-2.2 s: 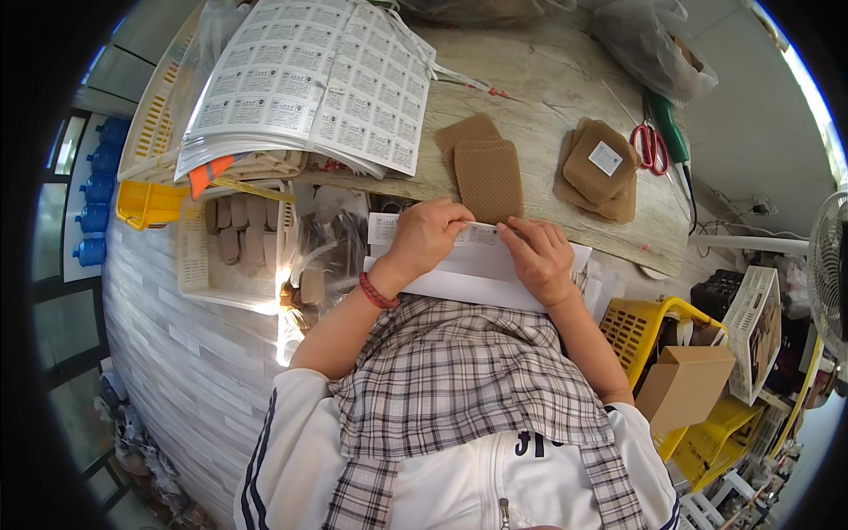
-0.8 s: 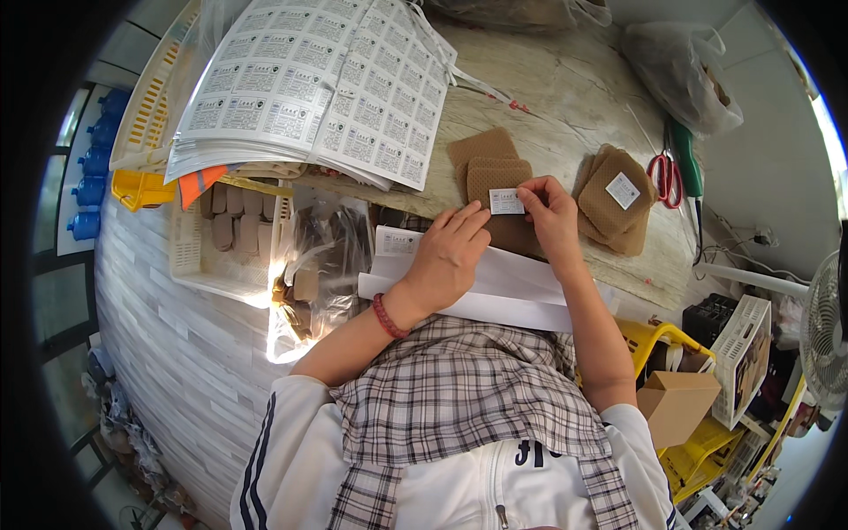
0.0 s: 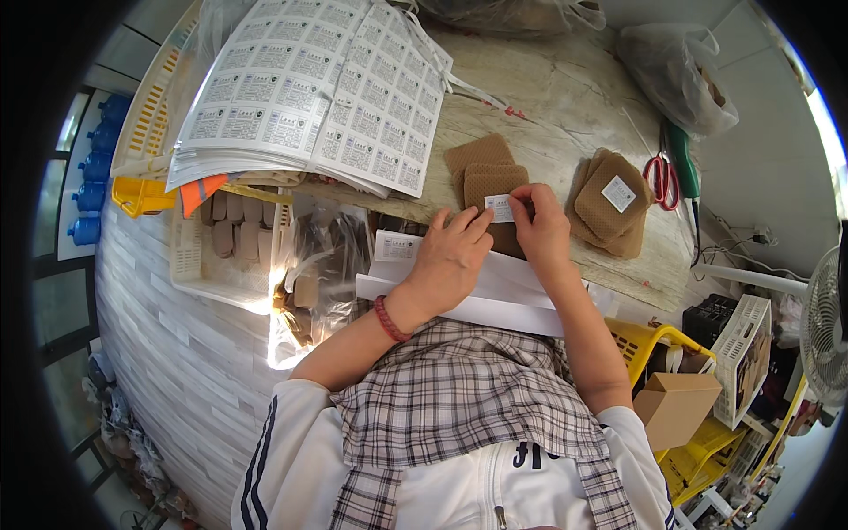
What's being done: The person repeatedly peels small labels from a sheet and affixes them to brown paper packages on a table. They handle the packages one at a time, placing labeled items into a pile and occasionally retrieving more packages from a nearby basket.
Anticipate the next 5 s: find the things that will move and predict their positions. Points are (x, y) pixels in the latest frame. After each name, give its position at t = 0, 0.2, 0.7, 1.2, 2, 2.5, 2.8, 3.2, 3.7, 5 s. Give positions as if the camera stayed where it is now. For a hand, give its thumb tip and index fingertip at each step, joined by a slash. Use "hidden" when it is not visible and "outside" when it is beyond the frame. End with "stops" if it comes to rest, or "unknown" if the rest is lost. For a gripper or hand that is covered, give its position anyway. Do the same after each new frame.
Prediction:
brown paper package: (497, 207) (497, 207) (497, 207) (504, 207) (608, 195) stops
small white printed label: (500, 208) (500, 207) (502, 206) (515, 202) (609, 194) stops
small white printed label: hidden hidden hidden hidden (477, 256) (477, 256) (480, 265) (522, 198) (501, 201) (496, 200)
left hand: (473, 252)/(479, 245) (473, 251)/(479, 244) (477, 244)/(476, 242) (474, 244)/(473, 241) (463, 246)/(462, 240) (464, 244)/(464, 240) (454, 244)/(453, 240) (471, 248)/(465, 240) stops
right hand: (513, 201)/(519, 195) (516, 205)/(520, 187) (518, 196)/(522, 186) (533, 197)/(541, 190) (507, 256)/(505, 245) (501, 262)/(499, 258) (497, 280)/(502, 279) (539, 201)/(539, 205) (519, 199)/(522, 200) (521, 195)/(527, 190)

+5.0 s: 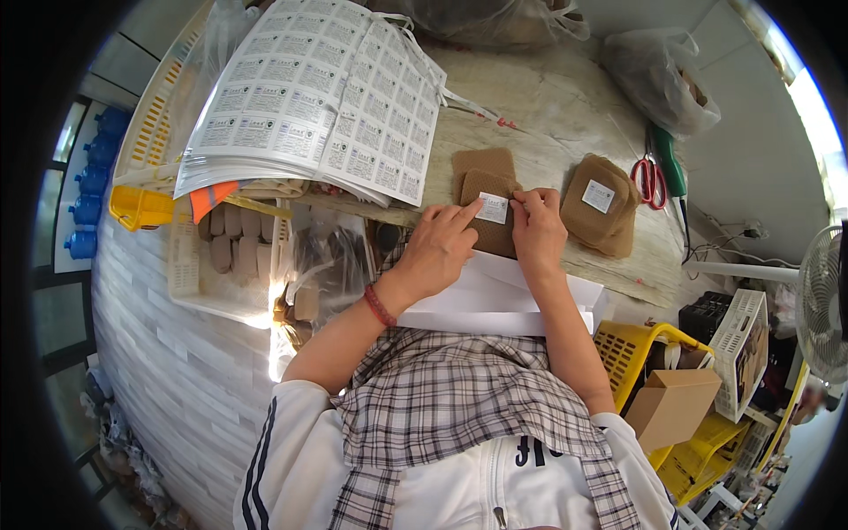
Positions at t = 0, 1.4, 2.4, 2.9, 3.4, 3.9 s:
folded white label backing sheet: (490, 295) (490, 295) (500, 300) (510, 293) stops
brown paper package: (492, 211) (608, 193) stops
small white printed label: (492, 208) (612, 192) stops
small white printed label: hidden hidden (478, 262) (521, 211) (498, 203) (498, 202)
left hand: (471, 255)/(464, 247) (481, 252)/(471, 249) (454, 249)/(453, 246) (474, 252)/(470, 247) stops
right hand: (516, 203)/(520, 197) (617, 195)/(638, 170) (492, 269)/(492, 266) (536, 208)/(536, 209) (513, 198)/(515, 200) (513, 199)/(515, 200)

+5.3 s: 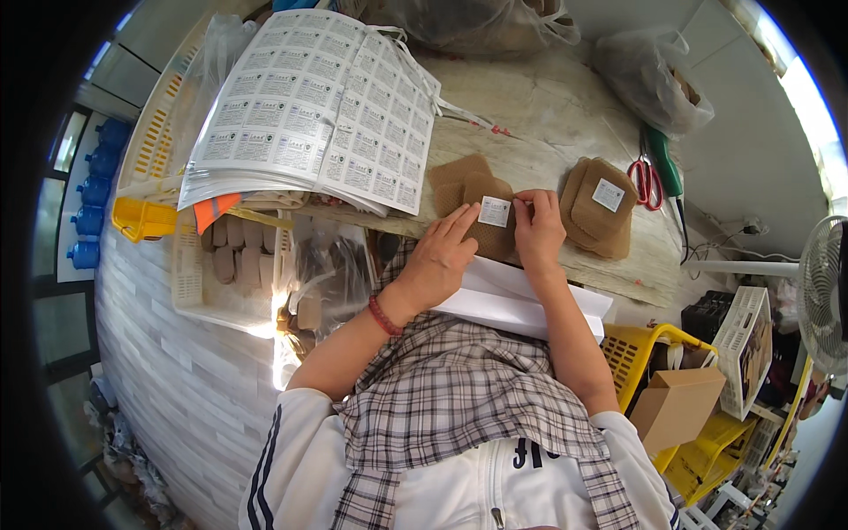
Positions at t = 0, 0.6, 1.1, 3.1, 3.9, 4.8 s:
small white printed label: hidden hidden (448, 270) (484, 215) stops
left hand: (469, 254)/(465, 250) (472, 256)/(466, 251) (443, 263)/(444, 260) (459, 264)/(459, 261) stops
right hand: (519, 200)/(521, 199) (515, 244)/(523, 222) (473, 274)/(468, 269) (497, 207)/(500, 206) (495, 206)/(499, 204) (503, 213)/(491, 198)

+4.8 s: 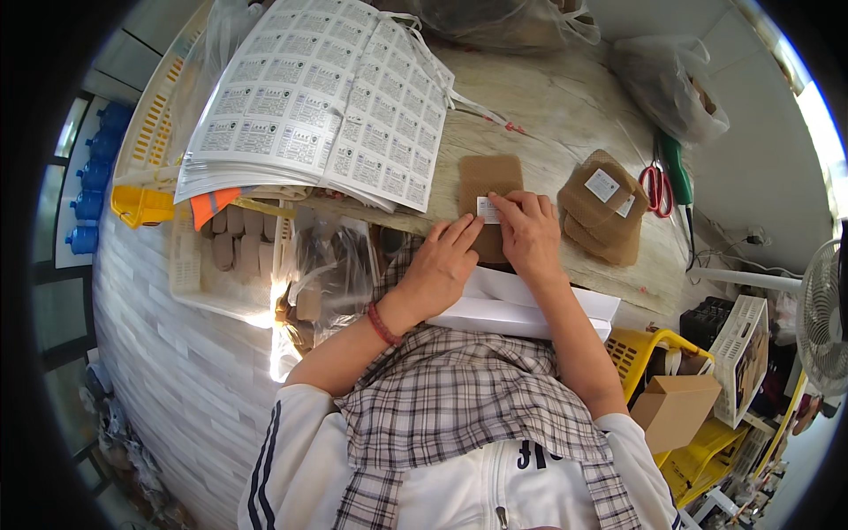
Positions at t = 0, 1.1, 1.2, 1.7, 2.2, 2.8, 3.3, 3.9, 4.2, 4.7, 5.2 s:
folded white label backing sheet: (510, 302) (516, 303) (509, 302) (477, 317) (602, 336) (591, 319) (592, 318) hidden hidden hidden hidden
full sheet of printed labels: (278, 86) (278, 86) (278, 86) (278, 86) (278, 86) (294, 74) (211, 66) (300, 117) (445, 234) (474, 269) (484, 287)
brown paper package: (492, 220) (610, 195) stops
small white printed label: (489, 209) (614, 186) stops
left hand: (467, 265)/(463, 265) (446, 273)/(448, 269) (430, 275)/(434, 270) (407, 330)/(413, 308) (313, 230)/(311, 226) (256, 102)/(224, 87) (103, 129)/(90, 135) (174, 293)/(140, 260) (316, 284)/(297, 261) (329, 232)/(278, 172) (339, 258)/(335, 224)
right hand: (513, 214)/(502, 198) (646, 187)/(669, 178) (606, 203)/(633, 181) (541, 344)/(536, 312) (611, 371)/(616, 362) (575, 353)/(580, 342) (579, 343)/(580, 336) (617, 259)/(634, 130) (590, 227)/(600, 205) (605, 267)/(633, 230) (613, 296)/(633, 271)

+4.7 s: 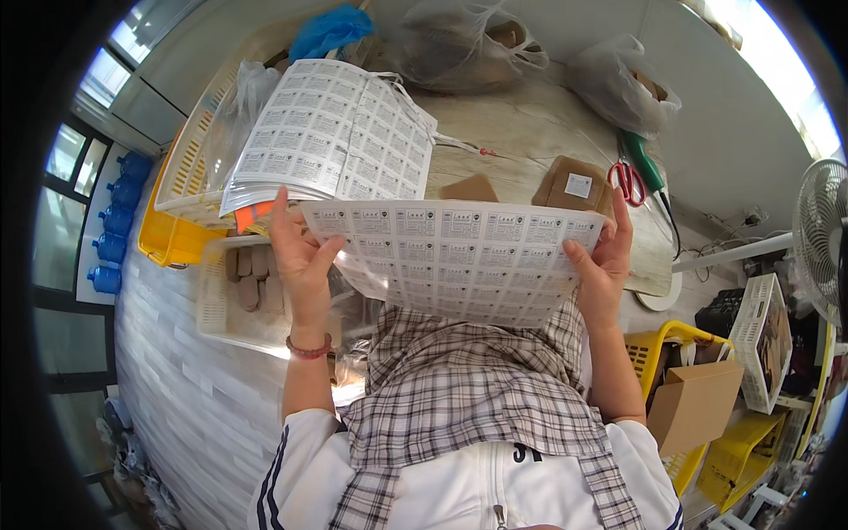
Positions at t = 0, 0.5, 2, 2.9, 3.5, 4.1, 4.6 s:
full sheet of printed labels: (453, 258) (466, 274) (459, 322) (468, 309) (474, 302) (468, 300) (465, 301)
left hand: (337, 237)/(298, 192) (346, 259)/(342, 231) (486, 336)/(490, 309) (479, 323)/(486, 301) (479, 315)/(487, 299) (456, 321)/(456, 317) (436, 325)/(430, 323)
right hand: (566, 241)/(585, 204) (584, 269)/(594, 241) (553, 321)/(570, 315) (550, 315)/(553, 306) (511, 318)/(510, 313) (490, 309)/(492, 307) (490, 311)/(490, 309)

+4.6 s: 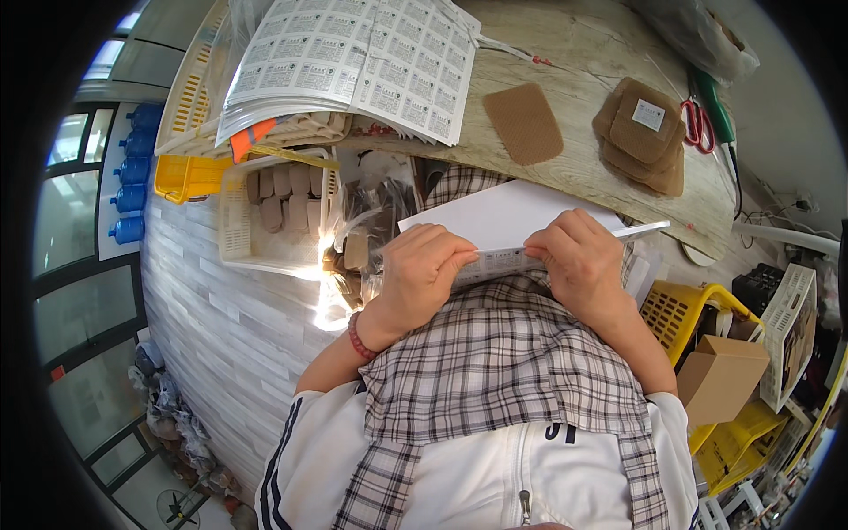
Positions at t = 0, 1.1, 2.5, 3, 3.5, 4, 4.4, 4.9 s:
full sheet of printed labels: (510, 232) (504, 229) (448, 217) (454, 223) (435, 207) stops
small white printed label: hidden hidden (537, 216) (549, 214) (536, 127) stops
left hand: (473, 259)/(466, 255) (451, 260)/(457, 248) (514, 206)/(512, 202) (506, 206)/(502, 207) (512, 176)/(507, 176) stops
right hand: (538, 247)/(540, 246) (492, 257)/(501, 249) (559, 213)/(554, 200) (571, 205)/(578, 203) (545, 111)/(546, 112) (543, 113)/(545, 114) (542, 110)/(544, 111) (538, 114)/(539, 95)

